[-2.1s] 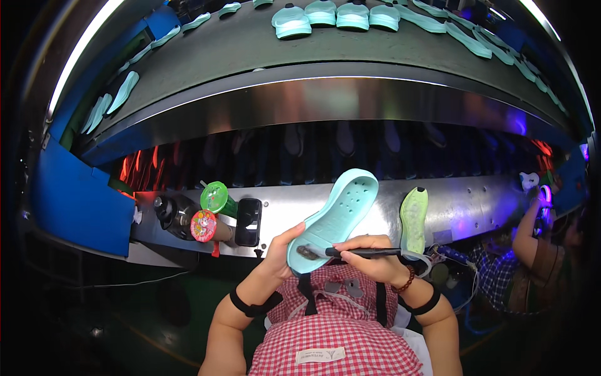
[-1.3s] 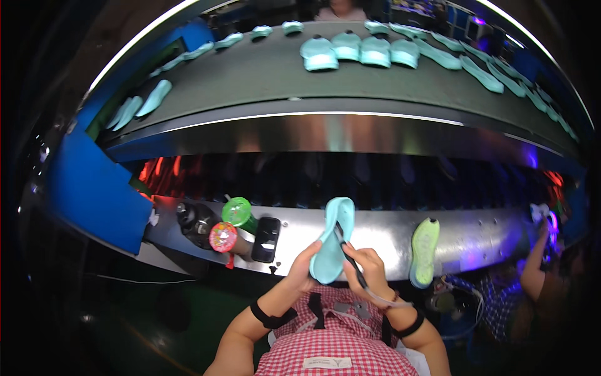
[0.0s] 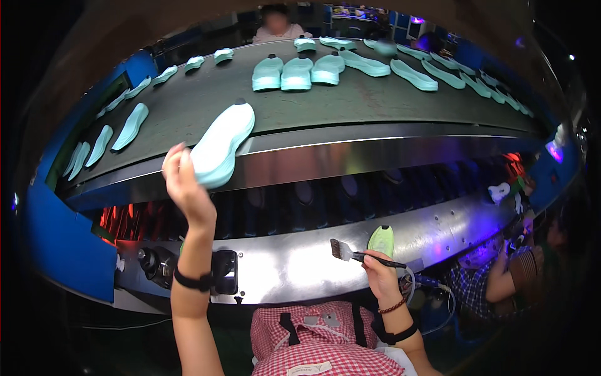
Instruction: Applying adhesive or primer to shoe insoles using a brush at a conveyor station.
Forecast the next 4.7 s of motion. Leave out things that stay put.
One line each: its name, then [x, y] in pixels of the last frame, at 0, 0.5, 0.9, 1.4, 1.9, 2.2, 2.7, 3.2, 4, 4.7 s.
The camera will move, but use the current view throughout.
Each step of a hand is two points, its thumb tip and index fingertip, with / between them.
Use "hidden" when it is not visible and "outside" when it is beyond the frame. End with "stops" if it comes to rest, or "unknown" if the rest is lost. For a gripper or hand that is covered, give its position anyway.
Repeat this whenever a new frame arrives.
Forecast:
black-handled glue brush: [364, 258] [349, 262] [311, 264] [319, 281] [329, 290] [328, 298] [330, 288] [331, 316] [346, 308] [331, 322]
light blue shoe sole: [222, 144] [283, 271] [307, 281] [299, 287] [272, 278] [253, 273] [258, 266] [308, 270] [294, 285] [277, 282]
left hand: [201, 153]/[197, 144] [268, 274]/[294, 266] [273, 268]/[302, 258] [262, 268]/[299, 258] [226, 274]/[274, 254] [208, 280]/[251, 253] [218, 276]/[258, 248] [275, 278]/[298, 271] [254, 283]/[280, 282] [239, 274]/[280, 259]
right hand: [369, 259]/[367, 252] [351, 262]/[348, 254] [305, 269]/[303, 260] [313, 290]/[308, 281] [325, 307]/[320, 297] [326, 307]/[320, 298] [331, 294]/[323, 287] [328, 325]/[316, 317] [342, 314]/[332, 311] [325, 324]/[319, 317]

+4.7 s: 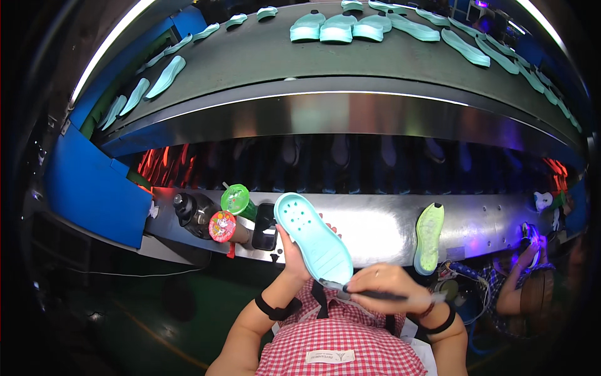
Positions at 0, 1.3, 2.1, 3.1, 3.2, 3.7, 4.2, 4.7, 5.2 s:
black-handled glue brush: [364, 292] [358, 269] [377, 289] [390, 239] [407, 241] [414, 224] hidden hidden hidden
light blue shoe sole: [315, 240] [322, 206] [355, 246] [344, 226] [327, 205] [186, 62] stops
light blue shoe sole: [307, 26] [307, 26] [307, 26] [307, 26] [307, 26] [307, 26] [290, 28] [313, 46] [302, 130]
light blue shoe sole: [337, 28] [337, 28] [337, 28] [337, 28] [337, 28] [337, 28] [320, 28] [343, 42] [343, 42]
light blue shoe sole: [371, 27] [371, 27] [371, 27] [371, 27] [371, 27] [371, 27] [352, 25] [393, 32] [393, 32]
left hand: [275, 226]/[322, 215] [287, 228]/[325, 210] [333, 239]/[349, 241] [324, 228]/[343, 225] [291, 212]/[317, 207] [219, 34]/[229, 48] [325, 45]/[309, 42] [321, 63]/[312, 62] [296, 168]/[313, 147]
right hand: [357, 293]/[353, 284] [354, 276]/[350, 265] [377, 292]/[361, 289] [390, 239]/[389, 228] [406, 247]/[407, 230] [412, 225]/[408, 217] [397, 194]/[391, 187] [362, 216]/[357, 208] [347, 235]/[343, 225]

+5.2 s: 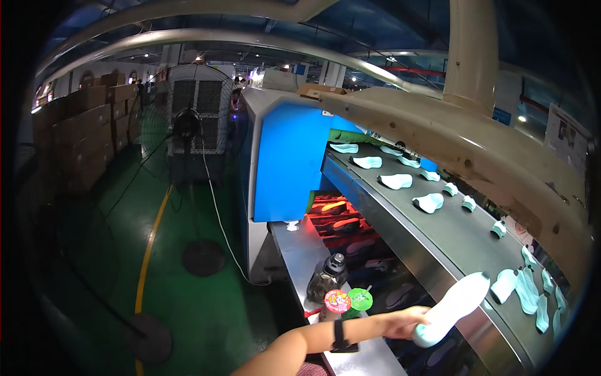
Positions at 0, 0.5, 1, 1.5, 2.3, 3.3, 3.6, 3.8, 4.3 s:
light blue shoe sole: [453, 308] outside outside [386, 368] [397, 352] outside outside outside [384, 371]
left hand: [434, 322]/[446, 320] [408, 370]/outside [386, 358]/[405, 375] [382, 343]/[401, 362] [384, 323]/[416, 341] [396, 363]/outside outside [390, 368]/outside [382, 337]/[405, 360]
right hand: outside/[404, 370] outside outside outside outside outside outside outside outside

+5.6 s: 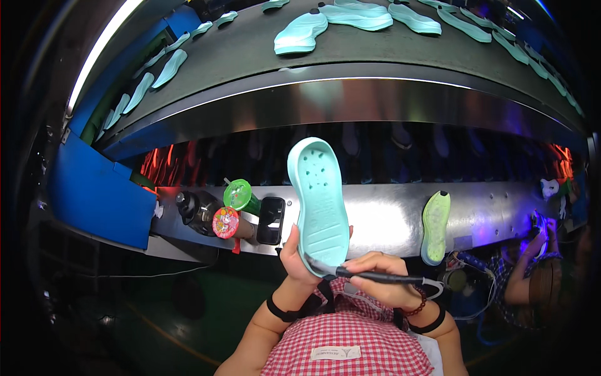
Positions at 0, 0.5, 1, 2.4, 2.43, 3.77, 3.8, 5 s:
black-handled glue brush: [364, 274] [372, 269] [380, 285] [389, 235] [387, 235] [426, 224] [425, 225] [381, 244]
light blue shoe sole: [319, 207] [325, 195] [363, 241] [343, 217] [336, 214] [187, 66] stops
light blue shoe sole: [300, 34] [300, 34] [300, 34] [300, 34] [300, 34] [282, 189] [291, 208] [336, 237]
left hand: [291, 224]/[323, 202] [289, 215]/[327, 195] [340, 232]/[360, 232] [320, 226]/[342, 219] [309, 223]/[332, 213] [266, 206]/[295, 183] [281, 212]/[309, 192] [302, 220]/[344, 212]
right hand: [358, 276]/[353, 264] [362, 278]/[355, 267] [378, 289]/[364, 283] [383, 231]/[380, 221] [384, 240]/[378, 230] [424, 229]/[424, 217] [423, 229]/[423, 217] [371, 256]/[366, 246]

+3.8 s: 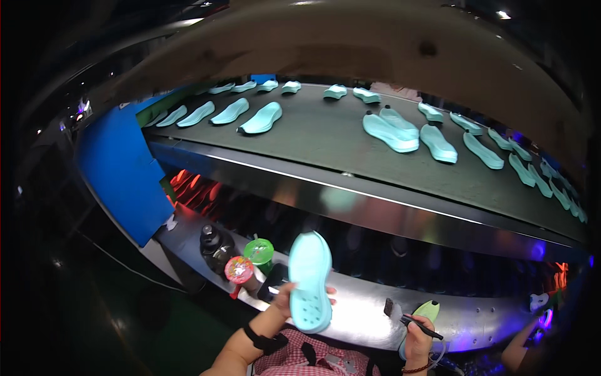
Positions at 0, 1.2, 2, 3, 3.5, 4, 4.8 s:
black-handled glue brush: [412, 322] [373, 329] [370, 347] [369, 344] hidden hidden hidden
light blue shoe sole: [310, 282] [336, 315] [340, 318] [322, 293] [321, 282] [319, 288] [369, 300]
left hand: [298, 282]/[324, 273] [309, 293]/[346, 297] [314, 295]/[353, 296] [285, 281]/[324, 266] [289, 273]/[326, 262] [294, 281]/[332, 273] [351, 304]/[366, 297]
right hand: [409, 325]/[412, 316] [362, 337]/[360, 328] [365, 346]/[362, 338] [362, 343]/[359, 336] [347, 330]/[343, 322] [350, 331]/[345, 323] [372, 343]/[370, 333]

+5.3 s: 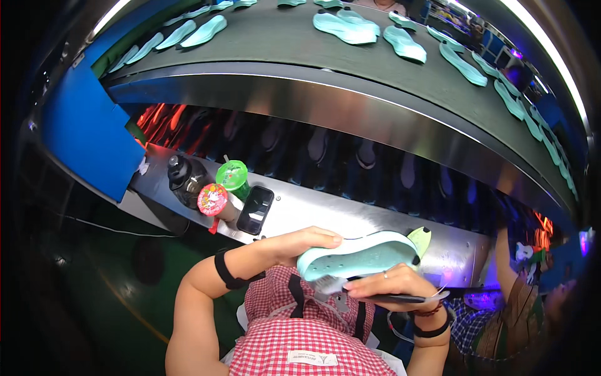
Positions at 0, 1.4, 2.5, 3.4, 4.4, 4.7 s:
black-handled glue brush: [374, 293] [345, 303] [371, 260] [375, 279] [416, 228] [412, 252]
light blue shoe sole: [359, 257] [317, 233] [339, 199] [372, 219] [358, 235] [336, 195]
left hand: [339, 239]/[354, 242] [282, 211]/[330, 215] [293, 209]/[338, 197] [324, 205]/[353, 212] [335, 227]/[354, 229] [288, 196]/[322, 194]
right hand: [366, 300]/[358, 291] [341, 296]/[340, 288] [365, 271]/[361, 259] [363, 294]/[359, 284] [405, 234]/[404, 225] [411, 257]/[411, 246]

